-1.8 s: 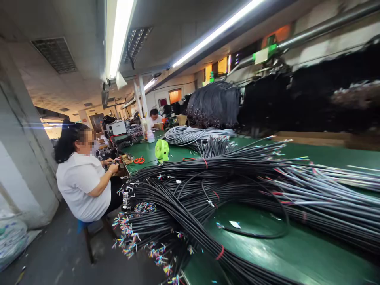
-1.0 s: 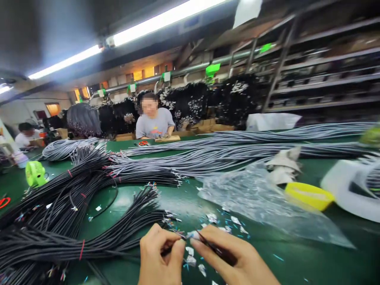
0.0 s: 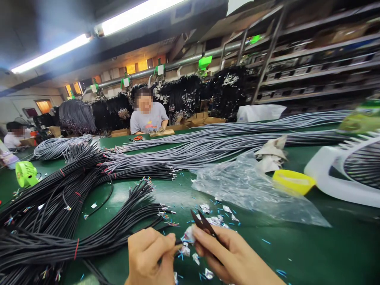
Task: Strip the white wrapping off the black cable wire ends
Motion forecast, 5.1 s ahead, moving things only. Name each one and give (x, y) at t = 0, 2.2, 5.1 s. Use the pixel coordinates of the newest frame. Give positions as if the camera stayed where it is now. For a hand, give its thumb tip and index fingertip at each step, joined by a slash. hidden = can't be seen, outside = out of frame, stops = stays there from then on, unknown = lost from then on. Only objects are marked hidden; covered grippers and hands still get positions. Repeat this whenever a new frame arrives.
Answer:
single black cable with colored wire ends: (173, 245) (171, 243) (165, 233)
left hand: (170, 237)/(178, 247) (162, 235)/(171, 243) (166, 229)/(175, 252)

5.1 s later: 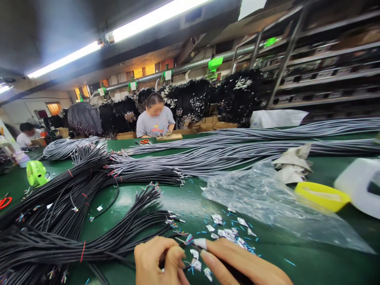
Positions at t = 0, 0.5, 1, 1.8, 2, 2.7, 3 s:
black thread snips: hidden hidden (226, 250) (264, 225) (227, 246) (230, 249) (221, 261)
single black cable with colored wire ends: (175, 243) (177, 256) (177, 259) (176, 253) (179, 255) (181, 246) (184, 248)
left hand: (176, 239)/(186, 264) (189, 250)/(183, 259) (187, 251)/(198, 261) (186, 246)/(191, 271) (191, 249)/(190, 271) (187, 246)/(183, 265) (189, 247)/(187, 267)

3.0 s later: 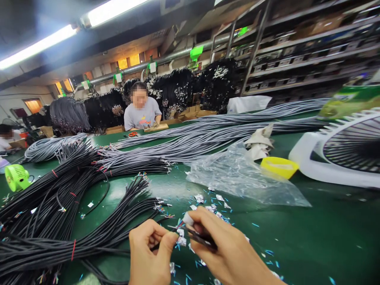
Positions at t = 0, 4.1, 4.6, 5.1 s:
single black cable with colored wire ends: (169, 230) (161, 229) (168, 233) (167, 240)
left hand: (174, 229)/(173, 247) (171, 223)/(175, 244) (176, 228)/(178, 244) (178, 237)/(179, 245)

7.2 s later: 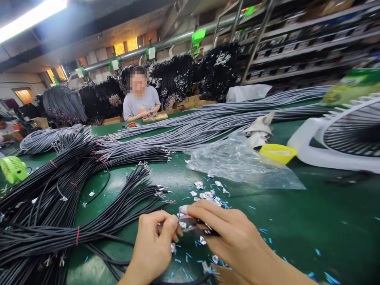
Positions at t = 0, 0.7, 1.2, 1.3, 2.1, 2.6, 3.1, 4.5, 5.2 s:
black thread snips: (202, 227) (211, 219) (217, 224) (217, 224) (211, 225) (217, 226) (213, 228) (208, 231) (208, 225)
single black cable with colored wire ends: (171, 224) (172, 219) (174, 220) (173, 220) (171, 221) (171, 221) (171, 220) (169, 216) (172, 224)
left hand: (180, 211)/(177, 238) (181, 214)/(178, 230) (182, 218)/(179, 229) (182, 219)/(179, 230) (181, 219)/(178, 229) (180, 219)/(177, 232) (180, 215)/(178, 231) (175, 214)/(174, 228) (183, 220)/(178, 232)
right hand: (212, 223)/(185, 216) (206, 208)/(193, 209) (188, 210)/(196, 231) (192, 211)/(195, 230) (191, 218)/(200, 239) (200, 214)/(193, 221) (198, 218)/(188, 220) (187, 220)/(188, 236) (188, 216)/(193, 236)

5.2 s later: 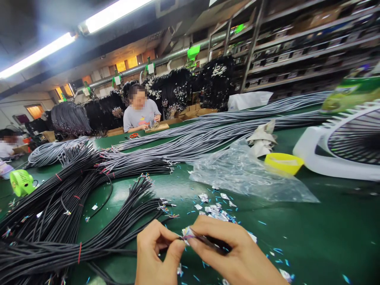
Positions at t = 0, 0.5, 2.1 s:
single black cable with colored wire ends: (173, 240) (170, 233) (174, 237)
left hand: (183, 236)/(181, 250) (178, 230)/(171, 245) (174, 237)/(183, 226)
right hand: (189, 232)/(195, 254) (185, 229)/(190, 249) (194, 240)/(191, 253)

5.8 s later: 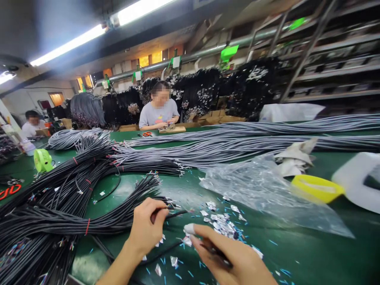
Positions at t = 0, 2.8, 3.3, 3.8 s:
black thread snips: (214, 251) (192, 255) (191, 239) (190, 225)
single black cable with colored wire ends: (169, 215) hidden hidden (163, 230)
right hand: (197, 241)/(182, 234) (193, 268)/(193, 259) (188, 269)/(191, 254) (181, 242)/(191, 245)

